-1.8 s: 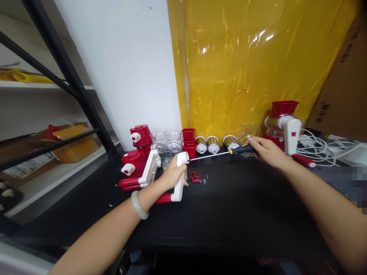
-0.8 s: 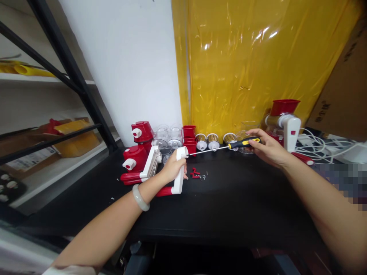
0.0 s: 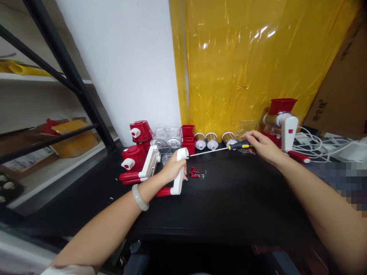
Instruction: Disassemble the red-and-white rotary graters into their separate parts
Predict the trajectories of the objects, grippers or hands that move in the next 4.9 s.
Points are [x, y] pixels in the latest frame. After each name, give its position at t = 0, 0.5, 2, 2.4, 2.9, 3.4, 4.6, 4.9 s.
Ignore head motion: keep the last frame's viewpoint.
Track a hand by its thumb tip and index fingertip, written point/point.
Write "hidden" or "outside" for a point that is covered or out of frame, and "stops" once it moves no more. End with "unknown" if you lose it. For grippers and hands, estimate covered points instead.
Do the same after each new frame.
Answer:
right hand: [244, 135]/[243, 140] [247, 140]/[246, 133] [249, 140]/[248, 133] [247, 133]/[242, 142] [244, 136]/[243, 136] [247, 139]/[246, 133] [246, 141]/[244, 133] [244, 137]/[238, 139]

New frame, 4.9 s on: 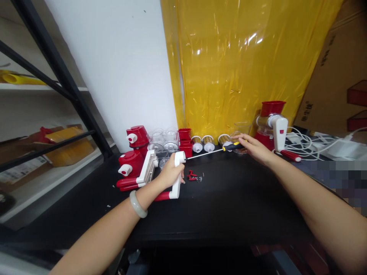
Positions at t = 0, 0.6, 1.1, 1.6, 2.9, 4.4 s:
right hand: [238, 139]/[233, 141] [235, 142]/[232, 142] [238, 146]/[238, 138] [234, 141]/[232, 149] [233, 142]/[232, 148] [234, 142]/[233, 144]

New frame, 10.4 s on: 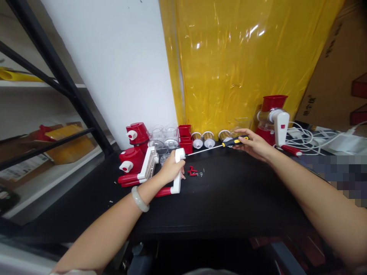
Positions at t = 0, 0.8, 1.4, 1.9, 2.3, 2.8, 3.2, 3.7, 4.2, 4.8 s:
white crank handle with red grip: [177, 177] [176, 174] [173, 168] [175, 176] [175, 176] [173, 174] stops
right hand: [237, 138]/[236, 133] [234, 136]/[233, 138] [233, 130]/[233, 141] [232, 140]/[235, 143] [233, 140]/[236, 143] [232, 137]/[234, 145] [233, 137]/[236, 142] [237, 137]/[237, 141] stops

